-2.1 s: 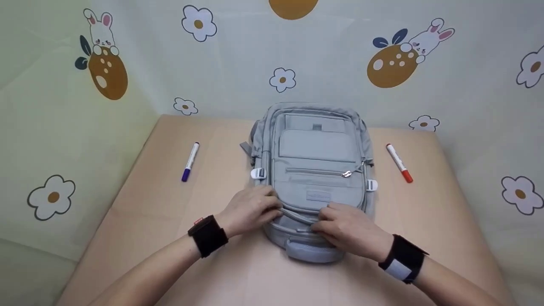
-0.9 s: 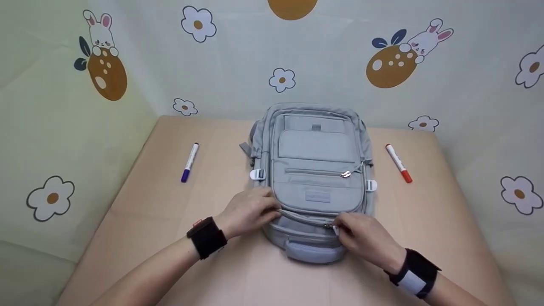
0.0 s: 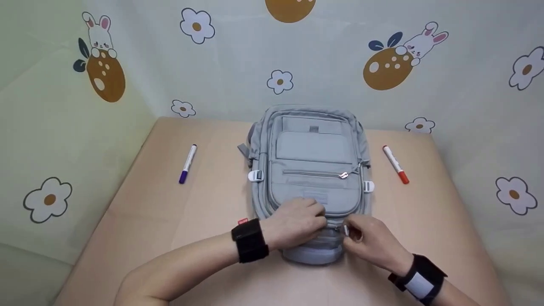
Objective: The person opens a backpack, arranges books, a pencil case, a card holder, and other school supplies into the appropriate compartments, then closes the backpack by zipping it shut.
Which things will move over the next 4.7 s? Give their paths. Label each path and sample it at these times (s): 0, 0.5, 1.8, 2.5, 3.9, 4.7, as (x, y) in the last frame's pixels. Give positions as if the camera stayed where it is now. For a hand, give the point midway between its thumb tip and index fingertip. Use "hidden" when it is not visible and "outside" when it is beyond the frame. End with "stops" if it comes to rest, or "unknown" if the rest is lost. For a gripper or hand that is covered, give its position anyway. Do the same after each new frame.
left hand: (316, 229) (313, 224) (337, 222) stops
right hand: (343, 238) (339, 230) (359, 225) (364, 212) (367, 175) (365, 161)

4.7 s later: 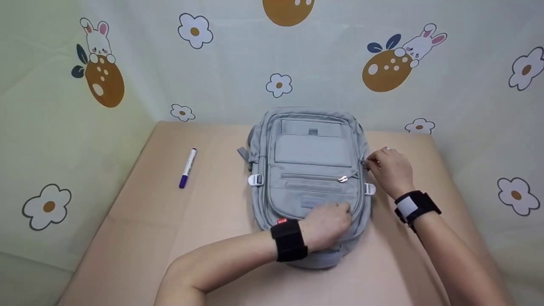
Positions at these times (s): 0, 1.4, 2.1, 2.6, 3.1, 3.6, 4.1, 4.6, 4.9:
left hand: (339, 225) (339, 225) (340, 188) (339, 186) (339, 191) (306, 213) (302, 215) (304, 214) (296, 215)
right hand: (365, 164) (358, 169) (361, 175) (363, 185) (364, 198) (365, 199) (366, 203) (362, 220) (361, 219)

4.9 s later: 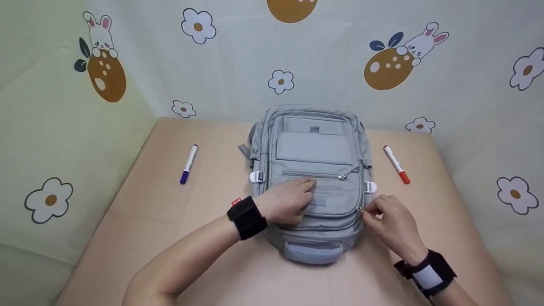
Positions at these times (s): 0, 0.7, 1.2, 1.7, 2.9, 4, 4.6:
left hand: (297, 211) (281, 208) (281, 209) (272, 204) (270, 204) (283, 218) (282, 223)
right hand: (362, 216) (355, 225) (331, 231) (336, 230) (300, 231) (328, 215) (328, 215)

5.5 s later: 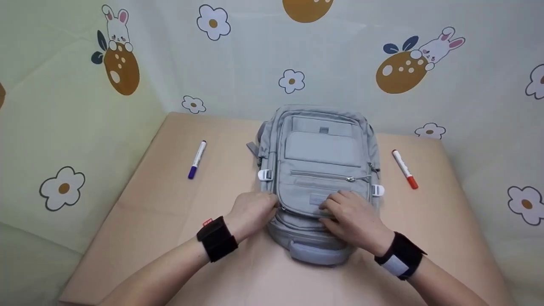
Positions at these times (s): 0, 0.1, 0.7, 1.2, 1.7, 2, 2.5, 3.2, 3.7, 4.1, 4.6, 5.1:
left hand: (270, 210) (271, 211) (273, 207) (267, 182) (266, 177) (265, 172) (267, 158) (275, 166) (292, 164) (294, 155) (286, 149) (288, 145)
right hand: (318, 217) (309, 217) (298, 209) (300, 211) (300, 210) (301, 210) (300, 210) (304, 207) (314, 172) (328, 156) (355, 156) (354, 149)

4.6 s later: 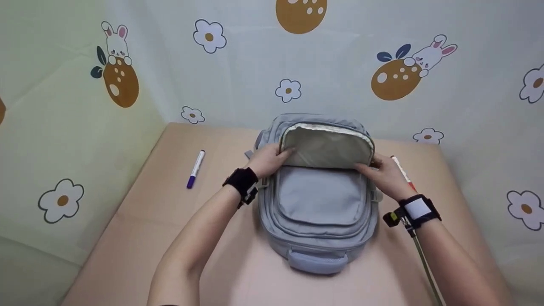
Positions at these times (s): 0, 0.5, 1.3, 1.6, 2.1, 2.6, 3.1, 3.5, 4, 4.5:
white marker with red cap: (404, 173) (404, 173) (404, 173) (402, 173) (407, 165) (354, 181) (352, 175) (348, 168) (348, 170) (349, 177)
right hand: (352, 163) (351, 156) (399, 169) (407, 184) (411, 176) (368, 187) (357, 183) (349, 174) (348, 176) (369, 156)

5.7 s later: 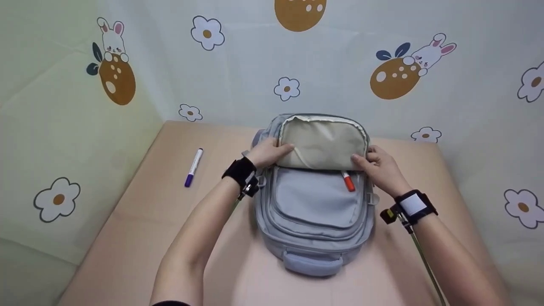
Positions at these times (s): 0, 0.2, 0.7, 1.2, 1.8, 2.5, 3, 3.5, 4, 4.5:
white marker with blue cap: (194, 167) (194, 167) (194, 167) (194, 163) (219, 173) (311, 183) (317, 178) (322, 173) (314, 181) (314, 181)
left hand: (283, 152) (281, 152) (247, 151) (186, 172) (214, 182) (301, 192) (317, 179) (311, 180) (270, 158) (272, 170)
right hand: (352, 164) (354, 163) (357, 161) (356, 161) (356, 160) (356, 160) (356, 158) (357, 159) (357, 165) (363, 174)

